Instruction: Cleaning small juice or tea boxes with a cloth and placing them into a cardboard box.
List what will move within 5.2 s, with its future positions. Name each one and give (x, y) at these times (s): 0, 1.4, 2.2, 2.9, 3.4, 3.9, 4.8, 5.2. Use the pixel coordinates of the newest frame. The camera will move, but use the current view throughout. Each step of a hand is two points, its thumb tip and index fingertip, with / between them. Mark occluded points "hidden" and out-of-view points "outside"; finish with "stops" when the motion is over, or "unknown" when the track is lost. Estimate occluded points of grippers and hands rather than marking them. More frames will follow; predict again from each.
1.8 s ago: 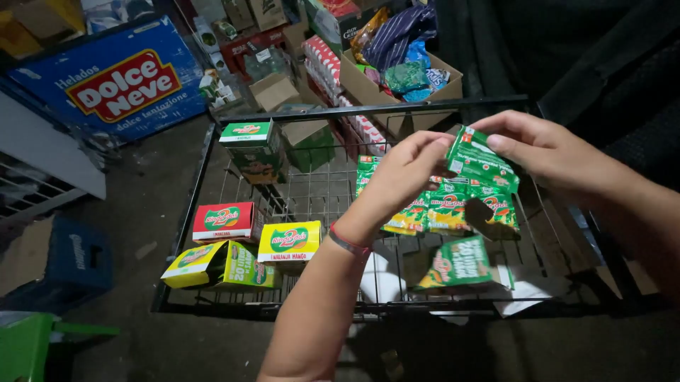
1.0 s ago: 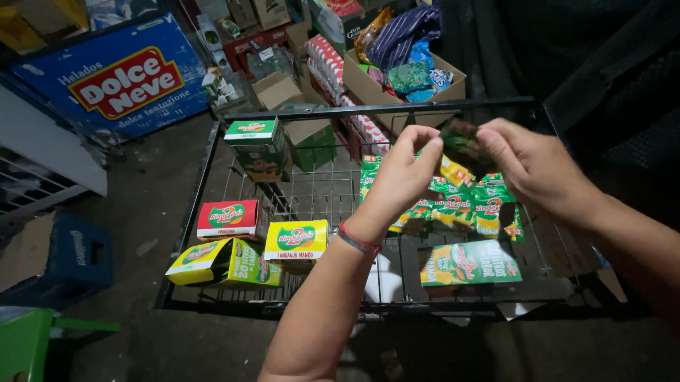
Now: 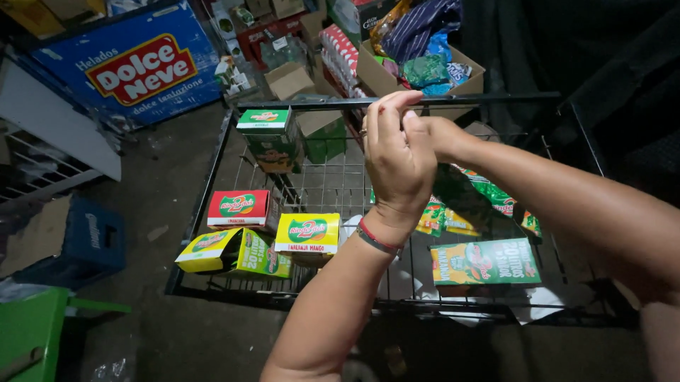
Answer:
green cardboard sachet box: (484, 264) (475, 242) (473, 255) (442, 256) stops
white cloth: (538, 302) (538, 302) (538, 302) (538, 302) (538, 302) (532, 288) (534, 90) (571, 61)
green juice sachet: hidden hidden hidden hidden hidden (476, 163) (499, 135) (503, 157)
left hand: (406, 115)/(419, 94) (481, 124)/(476, 152) (483, 213)/(493, 194) (485, 199)/(477, 189) (495, 142)/(473, 168) (444, 114)/(456, 108) (452, 122)/(452, 100) (472, 123)/(469, 113)
right hand: (401, 144)/(401, 138) (482, 288)/(452, 269) (449, 315)/(486, 307) (443, 291)/(441, 285) (489, 264)/(491, 248) (532, 280)/(523, 274) (510, 107)/(520, 101) (505, 82)/(514, 88)

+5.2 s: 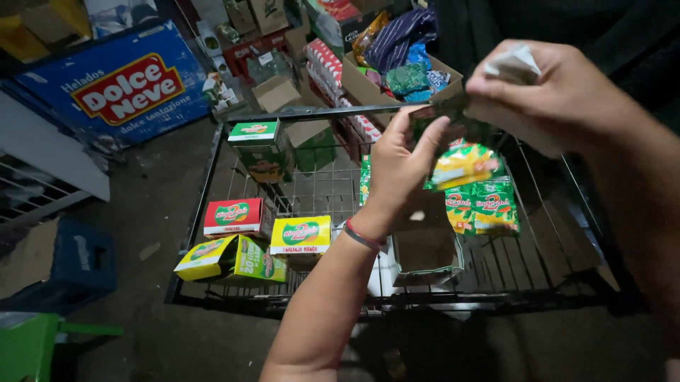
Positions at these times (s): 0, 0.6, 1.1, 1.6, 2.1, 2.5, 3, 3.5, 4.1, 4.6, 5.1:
white cloth: (513, 66) (418, 105) (411, 123) (484, 73) (518, 62) (427, 102) (476, 92) (518, 92) (477, 111) (462, 183) (464, 180)
green juice sachet: (457, 146) (418, 79) (408, 85) (450, 99) (441, 100) (421, 104) (448, 114) (447, 124) (480, 183) (445, 249) (437, 270)
left hand: (443, 123)/(441, 114) (378, 110)/(396, 98) (379, 111)/(389, 87) (420, 109)/(403, 85) (406, 112)/(406, 112) (398, 118)/(410, 105) (407, 111)/(412, 96) (419, 114)/(417, 128) (449, 175)/(459, 158) (423, 245)/(429, 236) (428, 259)/(428, 253)
right hand: (469, 85)/(478, 90) (407, 163)/(394, 130) (420, 153)/(397, 125) (466, 112)/(458, 96) (494, 77)/(501, 95) (440, 141)/(418, 109) (458, 127)/(452, 104) (459, 118)/(477, 130) (463, 110)/(474, 111) (448, 203)/(458, 180) (458, 193)/(452, 176)

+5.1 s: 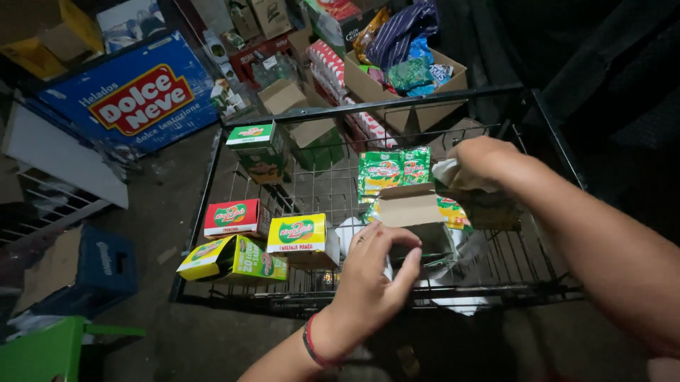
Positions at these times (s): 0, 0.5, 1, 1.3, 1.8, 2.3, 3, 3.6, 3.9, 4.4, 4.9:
white cloth: (447, 172) (476, 121) (526, 50) (452, 78) (429, 88) (492, 48) (492, 36) (422, 67) (441, 75) (441, 109) (441, 112)
green juice sachet: (473, 196) (451, 149) (445, 108) (428, 110) (415, 85) (457, 84) (429, 91) (403, 89) (430, 127) (425, 255) (418, 248)
left hand: (416, 253)/(415, 247) (430, 138)/(420, 109) (431, 98)/(413, 119) (425, 85)/(440, 85) (402, 69)/(425, 80) (432, 85)/(427, 104) (419, 88)/(414, 114) (416, 80)/(423, 100) (423, 112)/(433, 109) (435, 259)/(420, 250) (421, 268)/(406, 239)
right hand: (455, 187)/(449, 169) (475, 138)/(479, 131) (547, 57)/(550, 44) (435, 120)/(428, 77) (425, 130)/(428, 73) (477, 79)/(481, 57) (500, 67)/(490, 63) (421, 114)/(411, 83) (459, 83)/(438, 88) (454, 90)/(441, 103) (454, 95)/(440, 103)

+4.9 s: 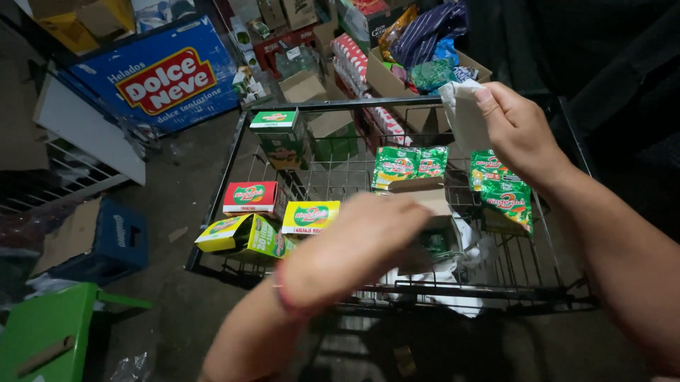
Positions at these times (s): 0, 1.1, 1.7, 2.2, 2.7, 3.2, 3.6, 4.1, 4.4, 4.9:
white cloth: (464, 112) (464, 116) (473, 114) (502, 107) (497, 105) (532, 62) (457, 86) (462, 90) (431, 114) (473, 91)
yellow orange-mango juice box: (310, 219) (295, 140) (259, 158) stops
green juice sachet: (396, 167) (396, 167) (396, 167) (396, 167) (423, 159) (467, 94) (472, 85) (444, 103) (463, 98) (461, 104)
left hand: (431, 261)/(419, 232) (298, 165)/(283, 136) (269, 164)/(277, 134) (419, 160)/(453, 139) (432, 154)/(456, 141) (452, 79)/(442, 79) (429, 84)/(438, 87) (433, 93)/(442, 102) (430, 84)/(451, 99) (431, 88)/(458, 83)
right hand: (479, 95)/(464, 103) (480, 95)/(467, 106) (488, 90)/(478, 104) (519, 78)/(512, 97) (513, 83)/(505, 93) (550, 59)/(542, 32) (436, 127)/(426, 95) (433, 133)/(471, 73) (425, 151)/(421, 104) (464, 113)/(466, 102)

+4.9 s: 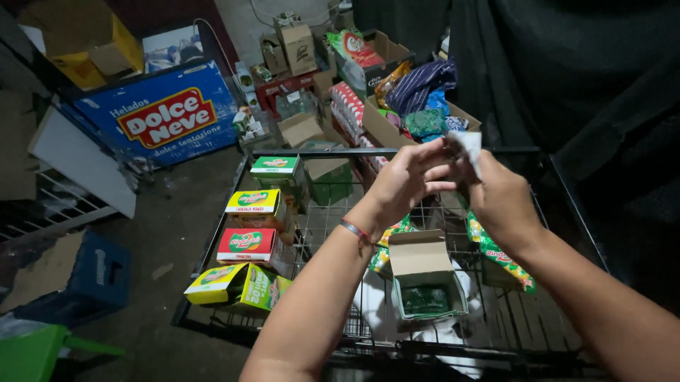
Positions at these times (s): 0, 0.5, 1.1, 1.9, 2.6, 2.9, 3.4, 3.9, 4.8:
white cloth: (467, 149) (496, 146) (430, 174) (496, 133) (492, 169) (438, 257) (449, 181) (461, 179) (438, 166)
green juice sachet: (459, 164) (453, 166) (438, 148) (459, 173) (455, 216) (430, 282) (427, 299) stops
green juice sachet: (395, 230) (395, 230) (395, 230) (395, 230) (395, 230) (395, 230) (394, 216) (393, 214) (437, 142)
left hand: (429, 145)/(453, 140) (446, 157)/(459, 155) (422, 150)/(434, 151) (449, 164)/(458, 168) (408, 136)/(432, 159) (410, 139)/(427, 160) (409, 219)/(374, 194) (407, 203)/(388, 196) (419, 137)/(445, 156)
right hand: (460, 169)/(461, 158) (475, 152)/(484, 187) (448, 206)/(421, 163) (474, 149)/(478, 132) (488, 201)/(481, 182) (440, 274)/(445, 271) (466, 168)/(459, 175) (469, 162)/(470, 166) (421, 205)/(414, 182)

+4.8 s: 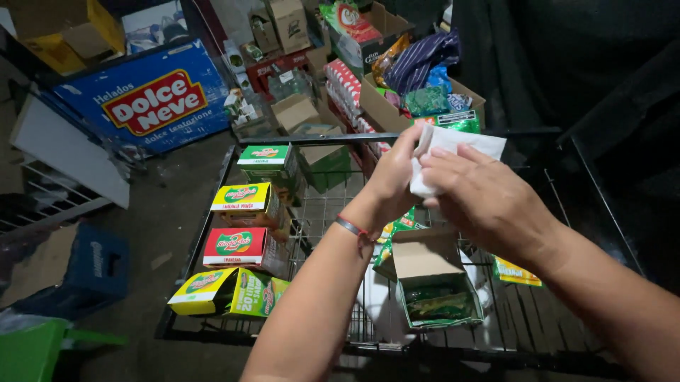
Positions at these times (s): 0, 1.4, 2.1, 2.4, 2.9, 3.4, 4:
white cloth: (452, 156) (500, 131) (451, 153) (462, 126) (486, 165) (463, 277) (453, 247)
green juice sachet: (452, 127) (459, 173) (472, 115) (455, 174) (468, 197) (444, 306) (433, 285)
green juice sachet: (395, 236) (395, 236) (395, 236) (395, 236) (395, 236) (395, 236) (397, 220)
left hand: (427, 121)/(457, 142) (464, 159)/(458, 146) (432, 133)/(448, 127) (442, 133)/(460, 123) (398, 110)/(444, 124) (405, 186)/(388, 177) (399, 215)/(380, 185)
right hand: (431, 201)/(423, 175) (511, 167)/(501, 135) (449, 191)/(429, 174) (437, 216)/(456, 124) (496, 200)/(487, 161) (482, 320)/(477, 277) (459, 289)/(457, 263)

